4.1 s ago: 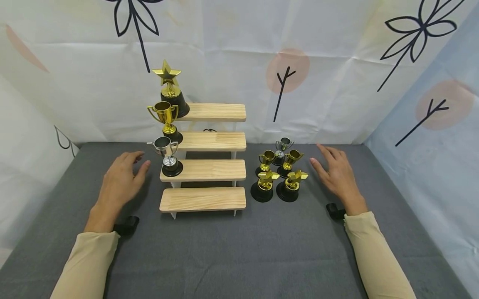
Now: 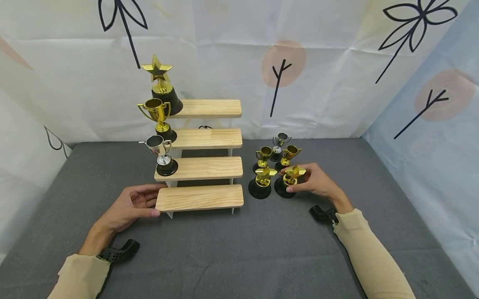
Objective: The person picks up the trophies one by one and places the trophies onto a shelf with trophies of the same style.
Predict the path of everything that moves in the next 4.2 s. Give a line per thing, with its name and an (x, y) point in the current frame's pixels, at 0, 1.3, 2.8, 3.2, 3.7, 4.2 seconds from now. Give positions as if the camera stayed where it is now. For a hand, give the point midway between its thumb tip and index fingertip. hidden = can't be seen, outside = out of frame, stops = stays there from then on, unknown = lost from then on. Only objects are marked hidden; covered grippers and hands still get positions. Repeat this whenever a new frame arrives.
gold star trophy with black base: (289, 182) (289, 182) (296, 174) (301, 169) (306, 164) (307, 161)
right hand: (284, 182) (285, 183) (292, 176) (297, 170) (300, 163) (302, 162)

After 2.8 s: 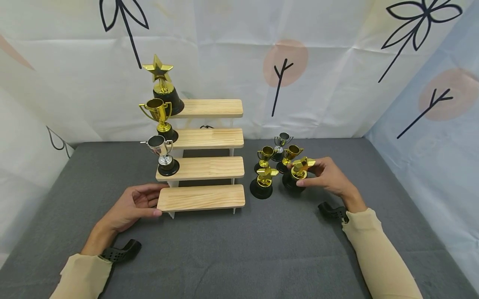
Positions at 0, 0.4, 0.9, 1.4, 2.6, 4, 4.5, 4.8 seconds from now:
gold star trophy with black base: (298, 174) (302, 169) (307, 164) (309, 161) (286, 124) (233, 83) (222, 86) (220, 87)
right hand: (294, 177) (298, 170) (302, 163) (304, 162) (280, 125) (225, 86) (215, 87) (213, 89)

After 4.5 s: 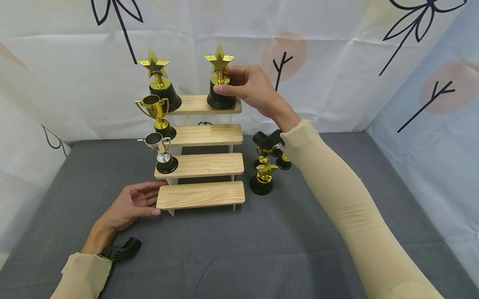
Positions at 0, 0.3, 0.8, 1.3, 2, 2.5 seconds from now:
gold star trophy with black base: (220, 81) (218, 82) (218, 85) (211, 85) (196, 84) (194, 84)
right hand: (213, 83) (211, 85) (211, 87) (203, 88) (189, 87) (186, 87)

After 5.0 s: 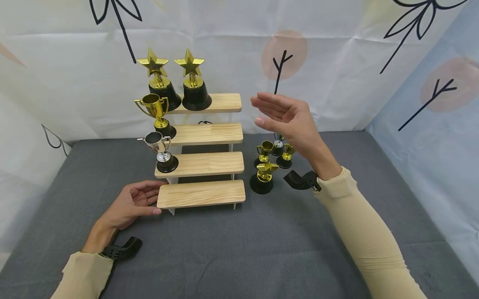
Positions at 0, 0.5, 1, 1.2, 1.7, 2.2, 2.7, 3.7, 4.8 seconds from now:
right hand: (257, 108) (278, 131) (285, 148) (283, 150) (277, 158) (270, 166) (264, 171) (259, 179) (260, 179)

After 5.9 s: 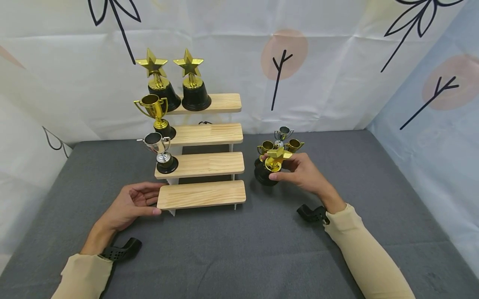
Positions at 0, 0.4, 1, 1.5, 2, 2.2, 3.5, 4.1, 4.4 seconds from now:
gold star trophy with black base: (272, 166) (279, 160) (286, 154) (288, 148) (284, 130) (280, 123) (251, 81) (235, 79) (233, 80)
right hand: (266, 167) (272, 161) (280, 155) (281, 149) (278, 132) (273, 124) (244, 83) (229, 84) (227, 83)

